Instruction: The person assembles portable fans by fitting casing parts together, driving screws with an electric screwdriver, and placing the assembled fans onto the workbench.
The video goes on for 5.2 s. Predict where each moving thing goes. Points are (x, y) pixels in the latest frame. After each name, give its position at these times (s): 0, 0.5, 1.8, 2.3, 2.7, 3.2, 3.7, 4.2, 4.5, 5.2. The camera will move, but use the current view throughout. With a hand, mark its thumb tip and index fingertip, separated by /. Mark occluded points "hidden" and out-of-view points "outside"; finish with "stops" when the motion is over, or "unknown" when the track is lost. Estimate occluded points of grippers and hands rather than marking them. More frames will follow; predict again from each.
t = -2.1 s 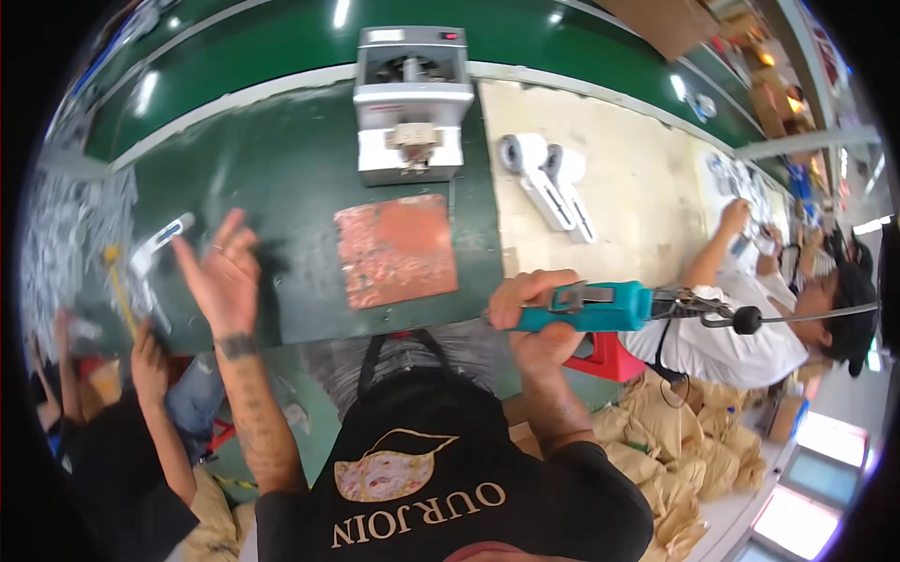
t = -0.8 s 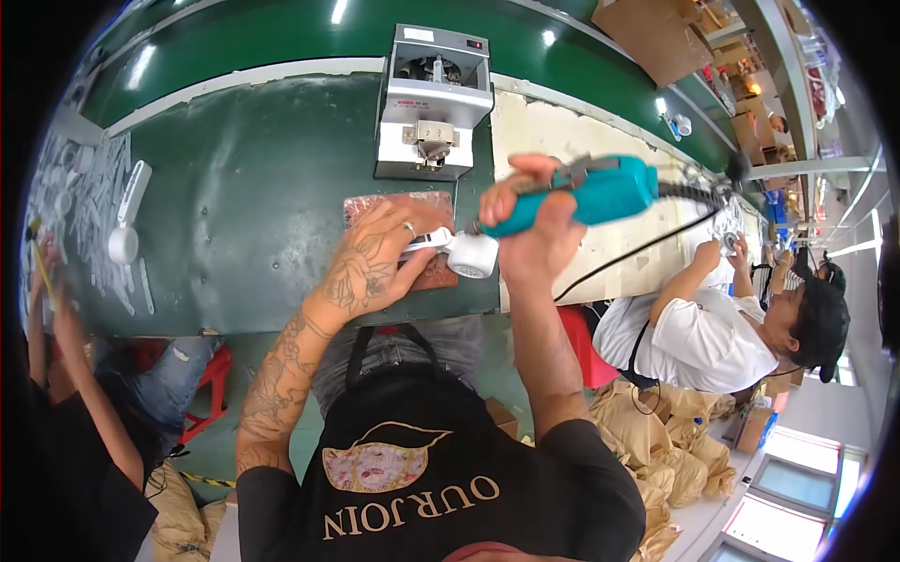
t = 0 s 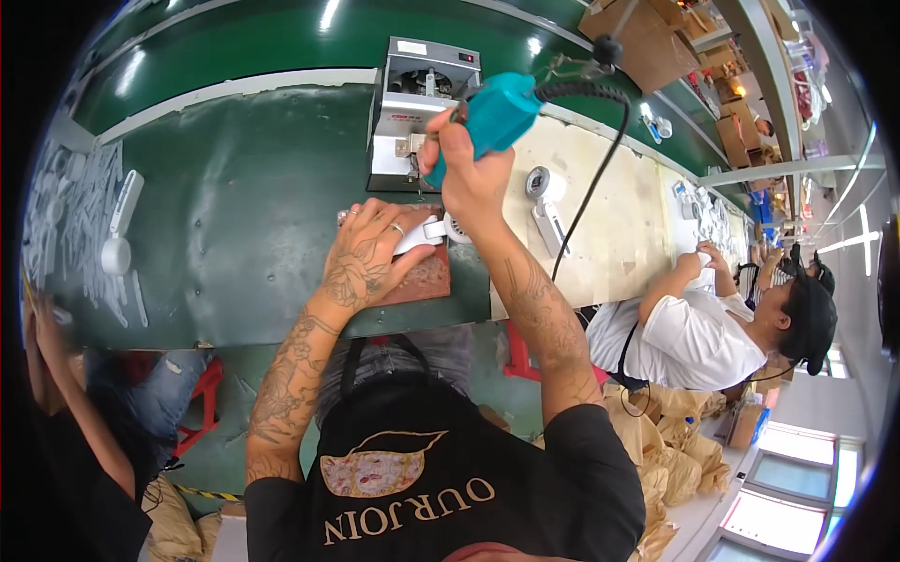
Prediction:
teal electric screwdriver: (492, 119) (514, 161) (536, 165) (524, 198) (518, 196) (580, 312) (581, 317) (574, 295) (600, 256) (494, 108)
white handheld fan: (433, 230) (433, 231) (436, 231) (435, 233) (429, 231) (189, 206) (140, 209) stops
white handheld fan: (546, 211) (546, 211) (546, 211) (546, 211) (546, 211) (546, 211) (552, 209) (472, 211) (443, 241) (441, 236)
left hand: (427, 251)/(427, 211) (429, 253)/(429, 212) (424, 242)/(427, 211) (424, 245)/(429, 213) (423, 245)/(425, 210) (193, 230)/(174, 215) (565, 247)/(554, 210) (448, 235)/(459, 194) (424, 252)/(430, 228) (432, 251)/(436, 211)
right hand: (448, 127)/(440, 129) (469, 164)/(457, 163) (489, 162)/(469, 153) (480, 205)/(466, 195) (469, 206)/(463, 201) (558, 334)/(523, 289) (558, 334)/(530, 296) (556, 312)/(526, 276) (578, 277)/(537, 228) (450, 110)/(442, 113)

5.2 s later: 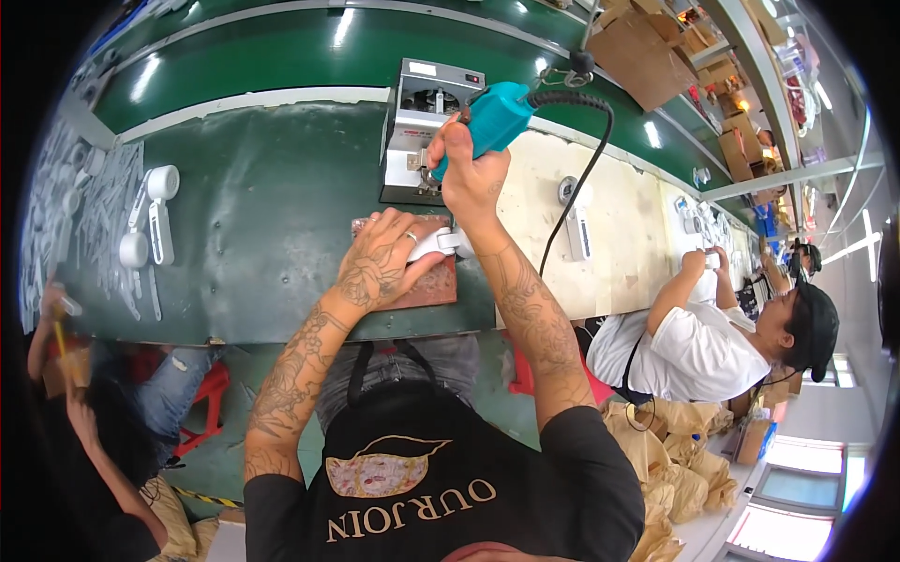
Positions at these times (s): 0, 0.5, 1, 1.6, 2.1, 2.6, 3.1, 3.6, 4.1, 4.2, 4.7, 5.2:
teal electric screwdriver: (491, 124) (521, 171) (509, 169) (490, 127) (547, 194) (525, 199) (523, 213) (564, 311) (550, 325) (553, 330) (547, 287) (543, 174)
white handheld fan: (444, 243) (442, 241) (443, 238) (442, 242) (444, 241) (441, 240) (438, 253) (195, 204) (152, 213) stops
white handheld fan: (575, 215) (575, 215) (575, 215) (575, 215) (575, 215) (575, 215) (575, 215) (575, 215) (572, 212) (569, 211) (462, 247) (445, 255)
left hand: (436, 259)/(440, 222) (435, 258)/(436, 221) (434, 257)/(434, 221) (430, 254)/(434, 223) (432, 256)/(438, 223) (428, 254)/(435, 222) (428, 270)/(435, 233) (229, 225)/(215, 204) (581, 250)/(580, 223) (575, 246)/(574, 218) (434, 257)/(443, 232) (430, 253)/(429, 236)
right hand: (450, 126)/(444, 129) (484, 171)/(470, 165) (466, 175)/(462, 183) (450, 125)/(446, 125) (504, 189)/(487, 174) (486, 204)/(473, 199) (484, 209)/(473, 221) (535, 320)/(511, 294) (528, 344)/(504, 310) (530, 351)/(506, 317) (522, 303)/(497, 281) (513, 178)/(480, 156)

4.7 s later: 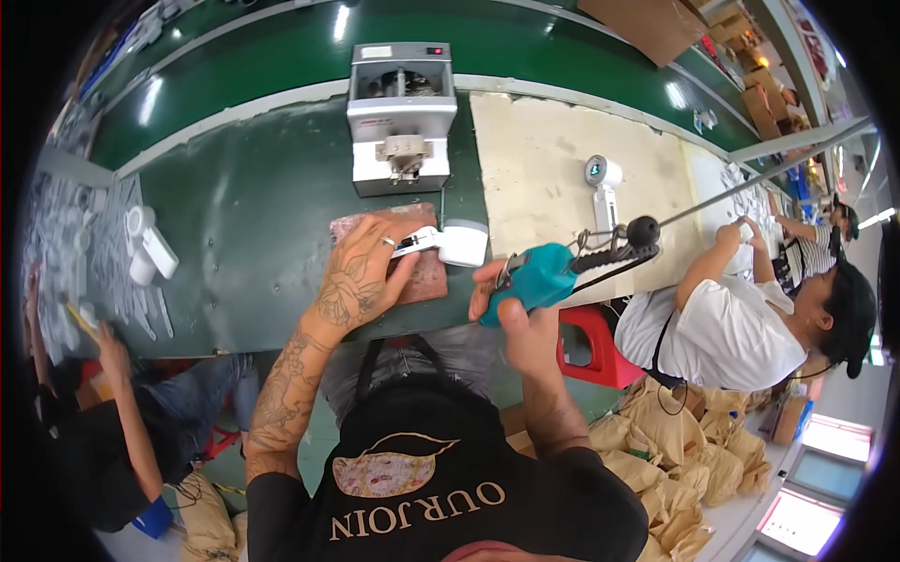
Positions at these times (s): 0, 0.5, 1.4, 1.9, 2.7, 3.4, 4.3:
teal electric screwdriver: (534, 280) (504, 149) (493, 153) (489, 162) (447, 101) (500, 184) (495, 186)
white handheld fan: (437, 240) (423, 249) (423, 238) (424, 238) (425, 237) (427, 237) (413, 244)
right hand: (501, 302)/(481, 275) (458, 161)/(437, 138) (438, 160)/(430, 153) (439, 174)/(440, 177) (398, 112)/(406, 113) (447, 199)/(442, 182) (449, 202)/(443, 200)

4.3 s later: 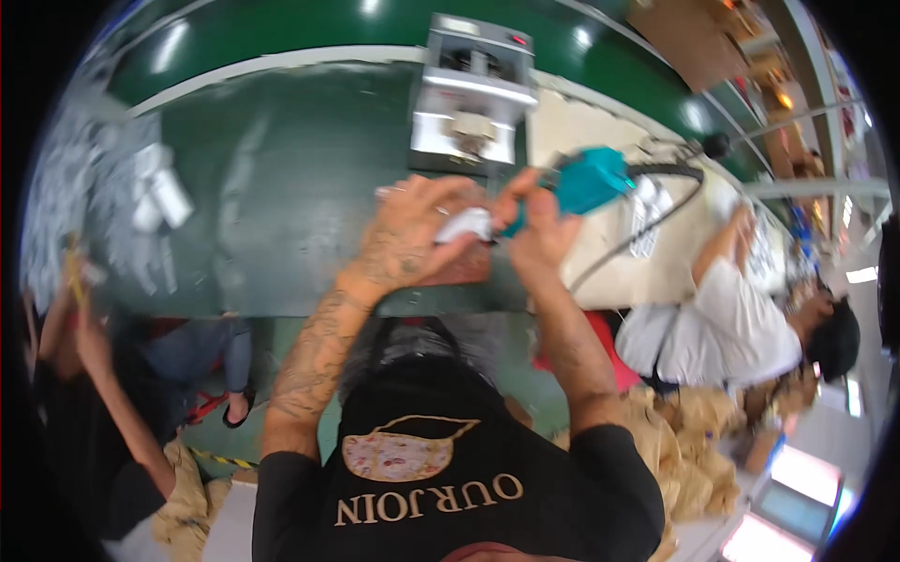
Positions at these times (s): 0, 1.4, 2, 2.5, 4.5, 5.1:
teal electric screwdriver: (579, 185) (625, 298) (610, 125) (550, 90) (577, 106) (598, 190)
white handheld fan: (471, 223) (188, 147) stops
white handheld fan: (640, 222) (628, 217) (494, 229) stops
left hand: (466, 239)/(473, 205) (596, 214)/(597, 199) (475, 238)/(475, 210) (480, 241)/(478, 207) (476, 235)/(477, 203) (473, 236)/(477, 208)
right hand: (538, 191)/(520, 186) (602, 303)/(589, 279) (578, 117)/(541, 101) (508, 83)/(497, 92) (530, 95)/(515, 91) (556, 182)/(534, 166)

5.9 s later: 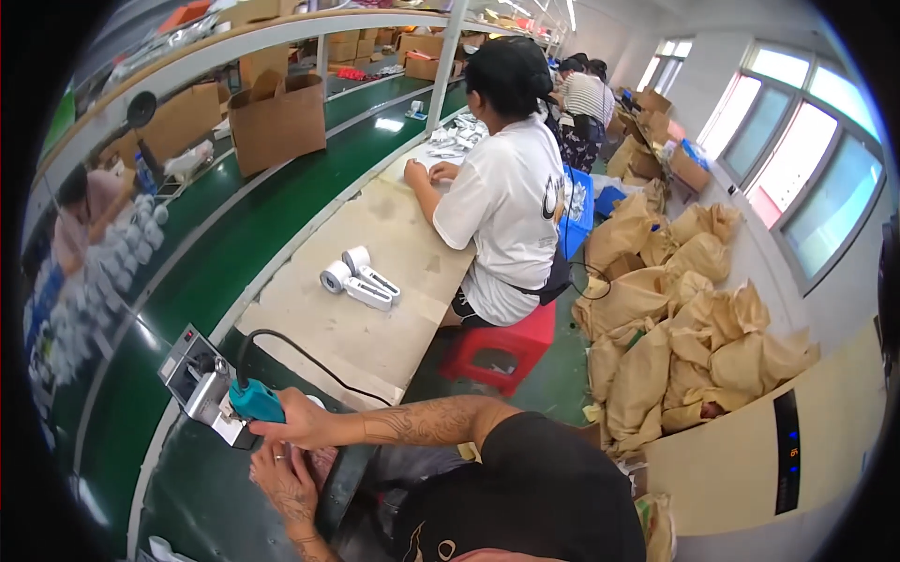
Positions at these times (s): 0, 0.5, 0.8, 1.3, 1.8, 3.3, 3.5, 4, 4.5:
teal electric screwdriver: (256, 402) (356, 404) (335, 408) (342, 398) (384, 379) (211, 352) (204, 362) (244, 365) (255, 367)
white handheld fan: (268, 441) (253, 455) (233, 507) (175, 542) stops
white handheld fan: (353, 287) (353, 287) (353, 287) (353, 287) (342, 282) (292, 432) stops
left hand: (294, 450)/(277, 439) (240, 471)/(250, 451) (235, 519)/(239, 503) (197, 535)/(180, 541) (365, 277)/(338, 291) (300, 442)/(281, 429) stops
right hand: (253, 429)/(259, 421) (347, 437)/(335, 428) (332, 439)/(324, 426) (332, 436)/(323, 425) (372, 416)/(359, 401) (197, 381)/(199, 375) (193, 386)/(198, 383) (234, 398)/(236, 392) (246, 400)/(251, 396)

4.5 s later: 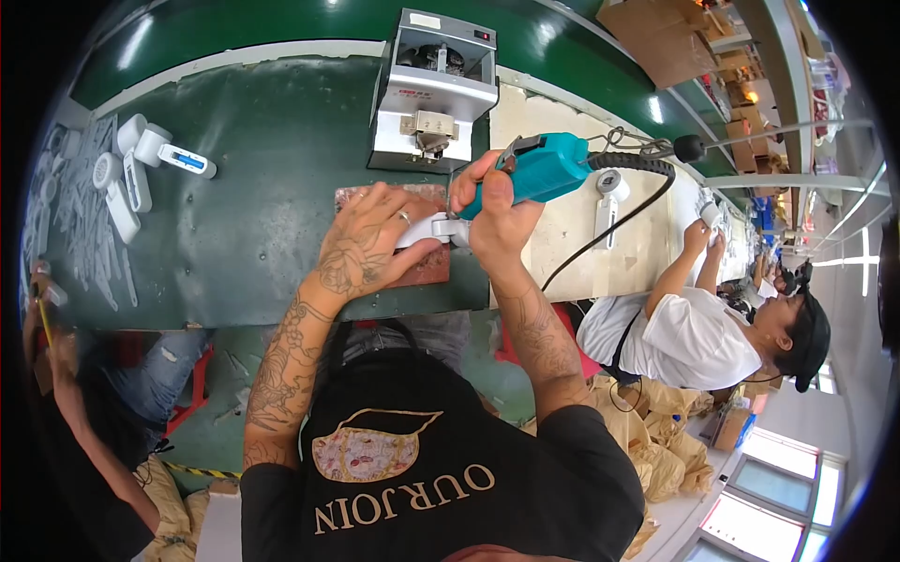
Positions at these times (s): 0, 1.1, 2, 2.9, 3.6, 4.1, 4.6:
teal electric screwdriver: (536, 170) (515, 111) (557, 200) (527, 196) (597, 310) (595, 316) (591, 294)
white handheld fan: (440, 228) (435, 228) (441, 227) (431, 229) (197, 160) (185, 177) (185, 177)
white handheld fan: (609, 207) (609, 207) (609, 207) (609, 207) (609, 207) (475, 169) (434, 226)
left hand: (431, 243)/(428, 209) (418, 235)/(420, 205) (413, 245)/(431, 206) (414, 250)/(430, 206) (194, 197)/(182, 160) (510, 220)/(500, 187) (410, 247)/(432, 210)
right hand: (493, 176)/(475, 168) (467, 105)/(449, 108) (520, 209)/(489, 181) (482, 208)/(471, 199) (582, 336)/(540, 287) (577, 342)/(535, 293) (571, 318)/(531, 271)

